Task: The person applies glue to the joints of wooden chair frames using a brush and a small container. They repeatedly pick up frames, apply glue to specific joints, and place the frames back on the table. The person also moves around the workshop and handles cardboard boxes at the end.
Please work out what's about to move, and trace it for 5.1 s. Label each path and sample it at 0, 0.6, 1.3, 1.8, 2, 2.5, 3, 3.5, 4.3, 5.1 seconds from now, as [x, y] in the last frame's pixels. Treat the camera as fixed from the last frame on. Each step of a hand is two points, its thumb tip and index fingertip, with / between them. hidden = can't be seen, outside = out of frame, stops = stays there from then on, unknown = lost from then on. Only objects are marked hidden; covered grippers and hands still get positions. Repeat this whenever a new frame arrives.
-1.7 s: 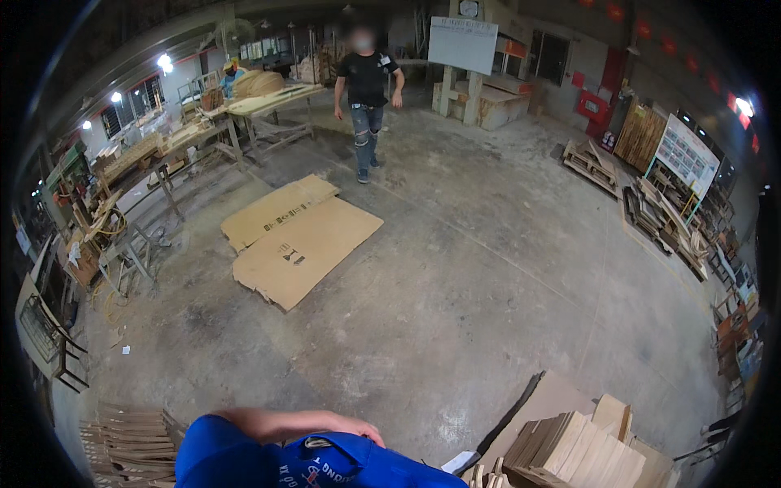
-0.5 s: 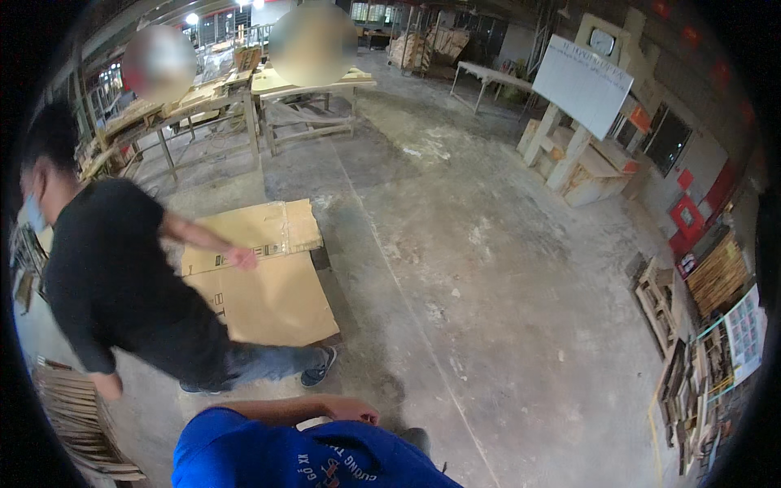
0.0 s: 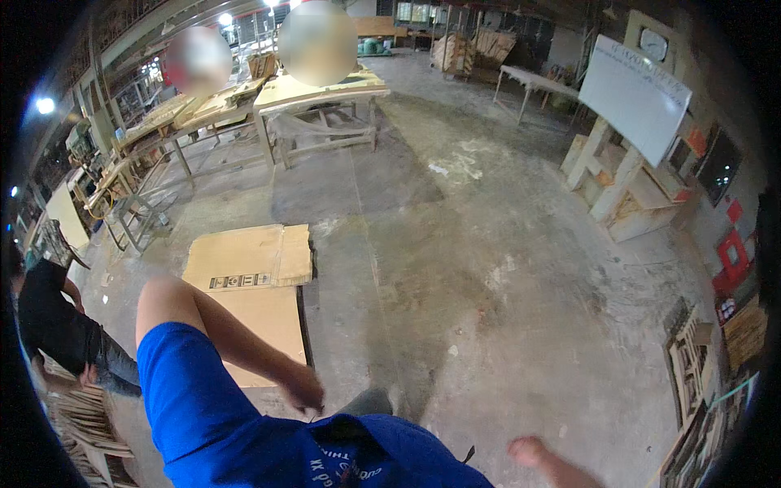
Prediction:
left hand: [306, 416]/[316, 414] [468, 223]/[467, 225] [464, 145]/[462, 147] [487, 108]/[484, 109] [461, 112]/[459, 115] [439, 104]/[437, 106] [440, 81]/[438, 84] [426, 78]/[425, 78] [425, 60]/[424, 62] [412, 57]/[411, 57]
right hand: [505, 451]/[502, 449] [506, 266]/[508, 271] [493, 147]/[495, 151] [506, 155]/[508, 159] [501, 135]/[503, 139] [486, 111]/[488, 113] [478, 96]/[479, 98] [458, 82]/[460, 83] [440, 62]/[441, 63] [436, 61]/[437, 62]

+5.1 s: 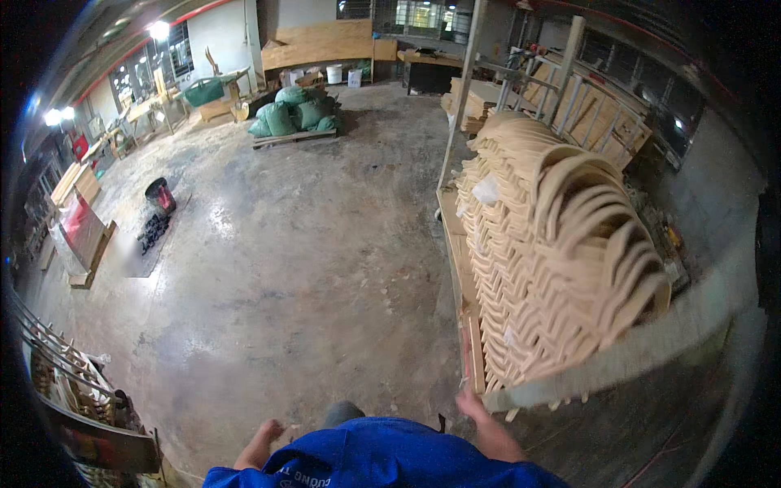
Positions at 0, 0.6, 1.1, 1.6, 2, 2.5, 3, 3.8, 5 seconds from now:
left hand: [293, 426]/[290, 423] [332, 217]/[330, 217] [353, 169]/[352, 172] [365, 122]/[363, 124] [396, 96]/[395, 98] [394, 95]/[393, 96] [421, 72]/[420, 73] [422, 62]/[421, 64] [420, 41]/[420, 40]
right hand: [454, 394]/[457, 392] [436, 285]/[440, 288] [432, 156]/[435, 160] [431, 150]/[435, 153] [443, 126]/[446, 129] [447, 99]/[448, 102] [449, 95]/[451, 98] [447, 82]/[448, 84] [434, 46]/[435, 49]

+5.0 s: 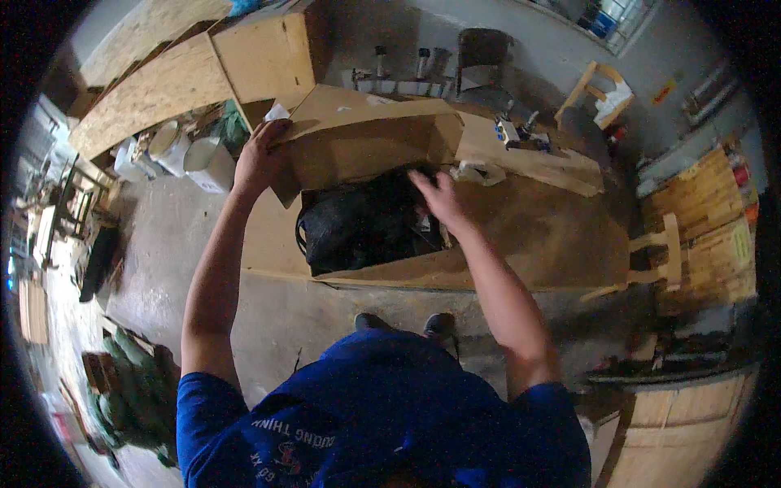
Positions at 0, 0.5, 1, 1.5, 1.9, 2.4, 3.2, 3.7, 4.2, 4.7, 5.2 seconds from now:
cardboard box with barcode label and tape strip: [364, 189] [372, 226] [342, 223] [336, 216] stops
cardboard box with barcode label and white sticker: [343, 117] [343, 117] [343, 117] [343, 117] [336, 128] [380, 99] [553, 226] [547, 248] [566, 241] [567, 238] [581, 240]
black bag with straps: [362, 224] hidden hidden hidden hidden hidden [337, 247] stops
left hand: [283, 147]/[284, 124] [329, 293]/[314, 255] [280, 242]/[248, 244] [278, 177]/[261, 160] [294, 122]/[287, 127] [312, 91]/[315, 79] [527, 216]/[507, 199] [525, 244]/[508, 212] [545, 256]/[538, 226] [564, 240]/[547, 204] [528, 240]/[531, 217]
right hand: [411, 180]/[417, 186] [471, 222]/[473, 215] [397, 241]/[407, 199] [409, 136]/[410, 141] [385, 144]/[394, 150] [464, 137]/[467, 120] [517, 295]/[510, 284] [559, 281]/[551, 272] [550, 260]/[568, 222] [569, 252]/[579, 219] [613, 225]/[607, 213]

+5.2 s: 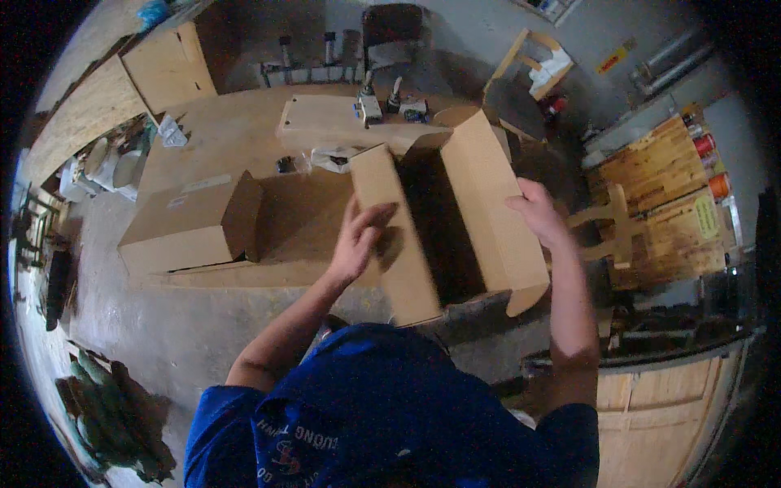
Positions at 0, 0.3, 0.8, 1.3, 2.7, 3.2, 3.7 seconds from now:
cardboard box with barcode label and white sticker: [442, 226] [412, 227] [440, 230] [429, 247] stops
left hand: [379, 230]/[383, 202] [349, 244]/[327, 215] [389, 292]/[358, 269] [356, 404]/[355, 393] [357, 396]/[365, 399] [364, 378]/[369, 382] [343, 387]/[350, 395]
right hand: [503, 201]/[496, 185] [507, 158]/[503, 140] [465, 215]/[466, 198] [438, 372]/[432, 367] [383, 396]/[375, 385] [380, 383]/[372, 364] [387, 367]/[385, 359]

